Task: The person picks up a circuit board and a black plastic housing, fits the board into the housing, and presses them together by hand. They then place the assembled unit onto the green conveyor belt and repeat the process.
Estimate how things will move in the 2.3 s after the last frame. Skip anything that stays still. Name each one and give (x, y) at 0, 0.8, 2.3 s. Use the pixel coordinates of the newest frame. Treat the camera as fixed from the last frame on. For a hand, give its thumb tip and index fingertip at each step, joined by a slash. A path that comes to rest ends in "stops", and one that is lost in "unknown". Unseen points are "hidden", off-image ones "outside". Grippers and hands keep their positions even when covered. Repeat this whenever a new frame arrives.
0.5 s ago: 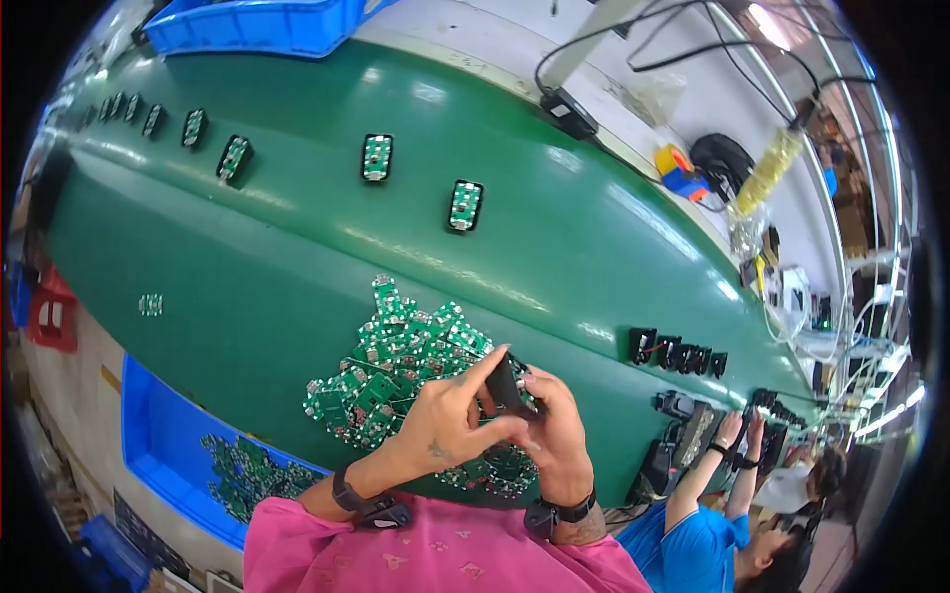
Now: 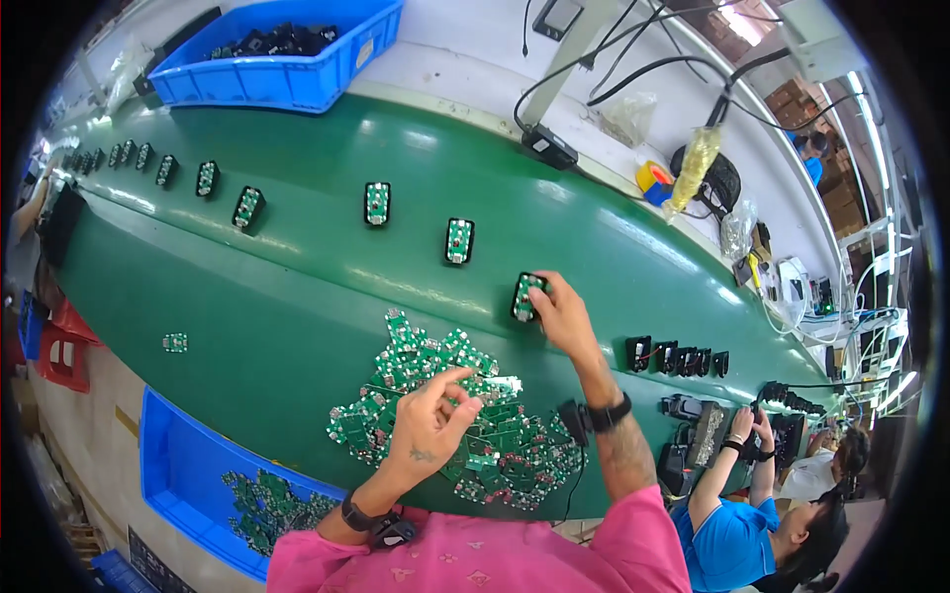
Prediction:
black housing with green circuit board fitted: (528, 296) (541, 276) (541, 276)
black plastic housing: (638, 353) (642, 349) (566, 433)
left hand: (473, 406)/(466, 372) (507, 444)/(506, 415) (544, 437)/(550, 428)
right hand: (532, 290)/(534, 277) (621, 358)/(646, 348) (579, 431)/(575, 416)

